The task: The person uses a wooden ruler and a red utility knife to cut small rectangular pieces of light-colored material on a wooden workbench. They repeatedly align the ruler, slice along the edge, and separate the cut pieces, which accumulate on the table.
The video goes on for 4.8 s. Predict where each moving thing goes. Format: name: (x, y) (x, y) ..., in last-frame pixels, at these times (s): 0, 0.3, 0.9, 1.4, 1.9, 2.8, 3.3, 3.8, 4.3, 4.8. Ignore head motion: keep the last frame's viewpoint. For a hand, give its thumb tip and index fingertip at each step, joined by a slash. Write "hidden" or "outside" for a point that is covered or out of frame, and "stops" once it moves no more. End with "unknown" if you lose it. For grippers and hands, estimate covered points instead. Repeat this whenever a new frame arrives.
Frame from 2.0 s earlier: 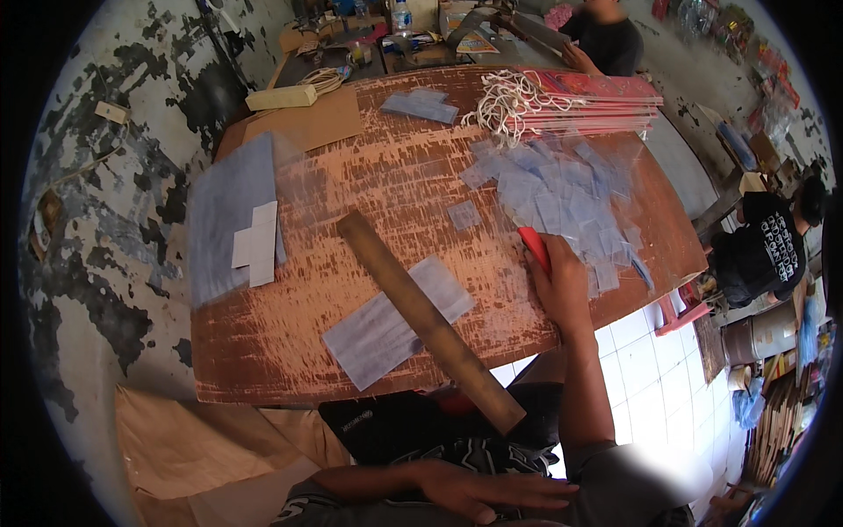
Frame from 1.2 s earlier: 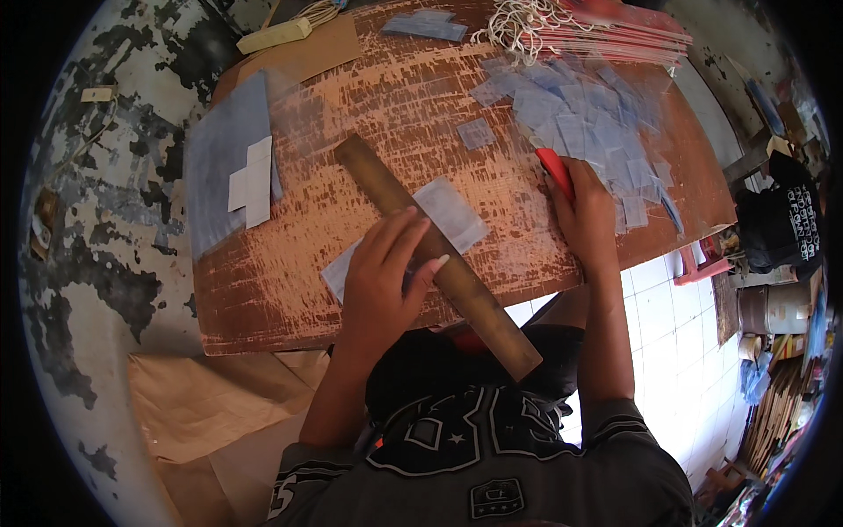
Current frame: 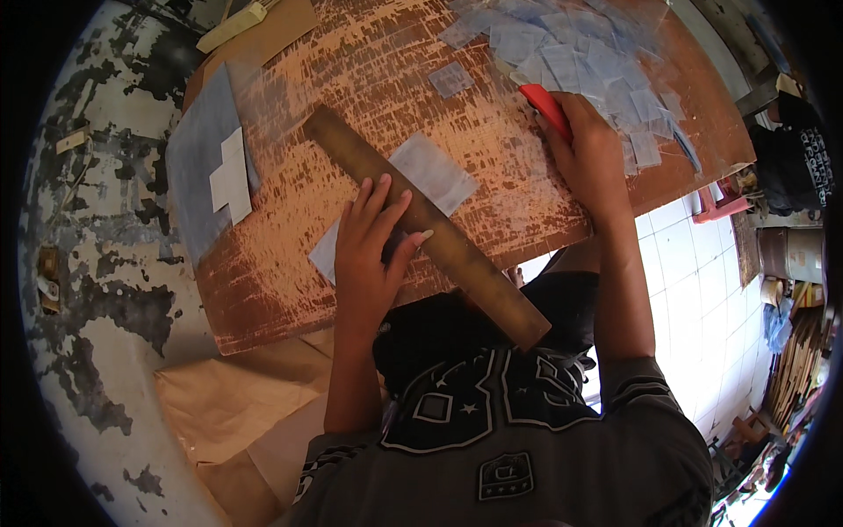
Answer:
red utility knife: (548, 111) (548, 112) (550, 112) (546, 111) (551, 111) (484, 186) (430, 184) (422, 187) (471, 228) (494, 220)
long brown ruler: (425, 227) (426, 227) (426, 228) (425, 229) (426, 227) (427, 222) (424, 210) (420, 206) (421, 205) (425, 211)
right hand: (547, 123)/(551, 98) (545, 122)/(549, 99) (544, 122)/(550, 100) (543, 123)/(548, 100) (544, 121)/(549, 99) (496, 206)/(480, 149) (456, 209)/(428, 167) (454, 239)/(424, 178) (511, 288)/(472, 230) (527, 252)/(488, 201)

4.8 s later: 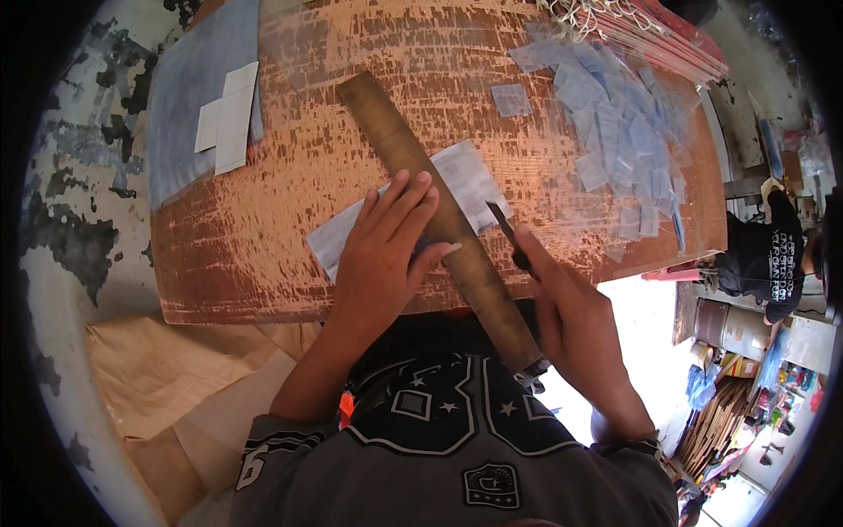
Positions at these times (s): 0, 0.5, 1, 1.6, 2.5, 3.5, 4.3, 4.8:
red utility knife: (519, 252) (463, 198) (465, 207) (510, 282) (458, 196) (461, 193) (500, 271) (464, 191)
right hand: (539, 288)/(522, 233) (488, 226)/(465, 174) (487, 253)/(473, 189) (525, 309)/(517, 256) (480, 226)/(459, 171) (484, 218)/(465, 166) (507, 313)/(503, 260) (485, 214)/(467, 165)

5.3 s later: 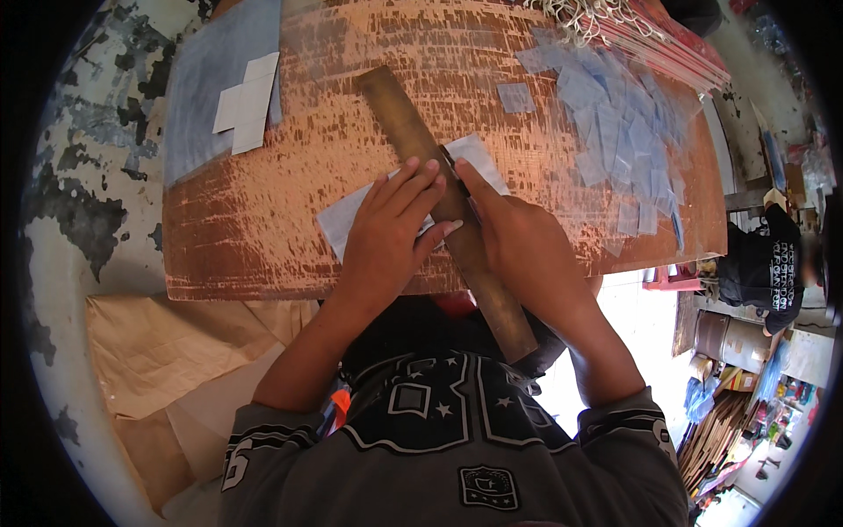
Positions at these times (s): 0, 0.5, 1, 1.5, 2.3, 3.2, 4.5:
red utility knife: (461, 182) (511, 279) (573, 154) (584, 165) stops
small clear plastic piece: hidden hidden hidden (477, 184) (475, 179) (488, 149) hidden
right hand: (483, 219)/(469, 166) (529, 326)/(522, 269) (567, 186)/(586, 146) (499, 232)/(489, 191) (502, 220)/(489, 188) (511, 139)/(509, 138) (471, 309)/(494, 260)

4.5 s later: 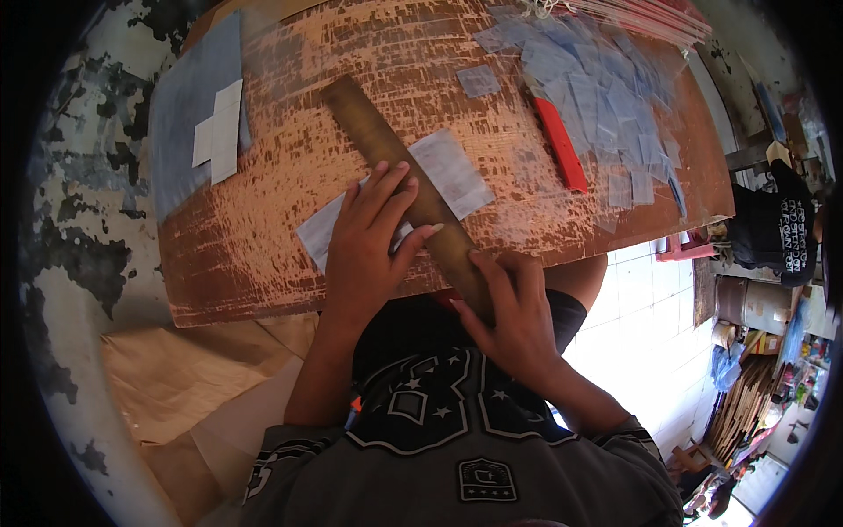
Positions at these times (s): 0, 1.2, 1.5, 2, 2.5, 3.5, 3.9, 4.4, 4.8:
red utility knife: (558, 140) (558, 140) (558, 141) (552, 135) (552, 136) (555, 127) (554, 132) (581, 125) (487, 174)
right hand: (462, 305)/(478, 253) (477, 285)/(496, 235) (550, 168)/(574, 133) (547, 153)/(562, 122) (545, 151)/(562, 120) (557, 153)/(564, 125) (556, 153)/(561, 127) (569, 151)/(582, 119) (499, 202)/(489, 152)

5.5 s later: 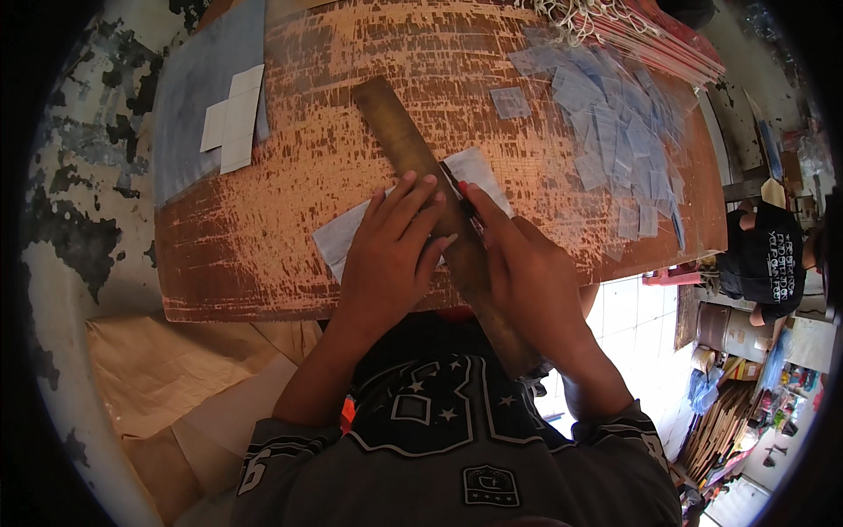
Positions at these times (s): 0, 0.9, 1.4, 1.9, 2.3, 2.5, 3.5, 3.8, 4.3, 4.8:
red utility knife: (464, 199) (506, 285) (480, 198) (461, 196) (493, 258) (509, 287) (462, 197) (481, 231) (573, 235) (578, 153)
right hand: (493, 245)/(473, 190) (518, 336)/(515, 276) (498, 231)/(483, 180) (484, 244)/(469, 185) (500, 311)/(490, 255) (525, 335)/(519, 279) (481, 238)/(468, 181) (491, 288)/(485, 224) (573, 273)/(583, 219) (566, 174)/(590, 139)

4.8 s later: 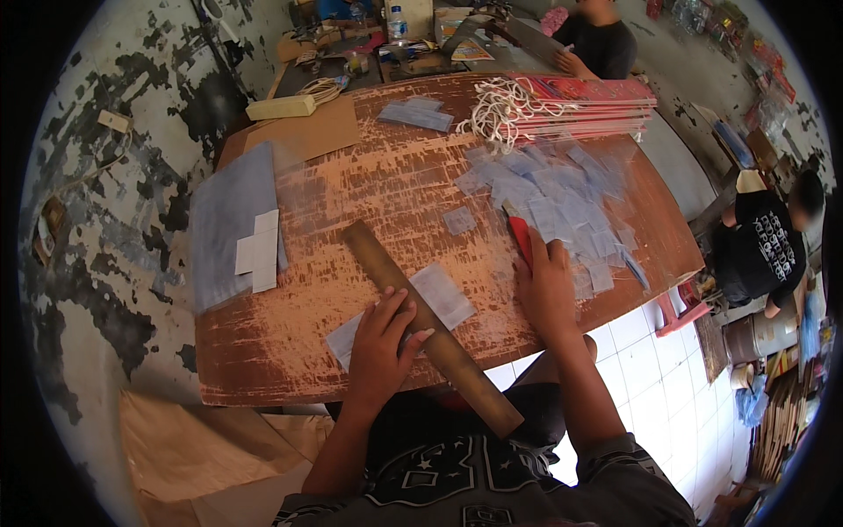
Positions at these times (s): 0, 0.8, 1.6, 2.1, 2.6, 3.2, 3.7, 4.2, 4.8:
small clear plastic piece: (443, 295) (443, 295) (439, 290) (448, 282) (493, 235) hidden hidden hidden hidden
small clear plastic piece: hidden hidden hidden hidden (442, 295) (438, 292) (433, 286) (577, 215) hidden
left hand: (426, 334)/(412, 307) (438, 335)/(414, 308) (437, 334)/(428, 303) (434, 335)/(429, 303) (435, 335)/(429, 304) (433, 334)/(428, 302) (434, 334)/(428, 302) (433, 332)/(426, 302) (413, 325)/(403, 291)
right hand: (522, 262)/(534, 227) (466, 326)/(447, 287) (463, 310)/(450, 288) (458, 261)/(460, 256) (512, 212)/(511, 208) (443, 290)/(429, 259) (447, 285)/(438, 270) (581, 217)/(587, 201) (465, 400)/(468, 352)

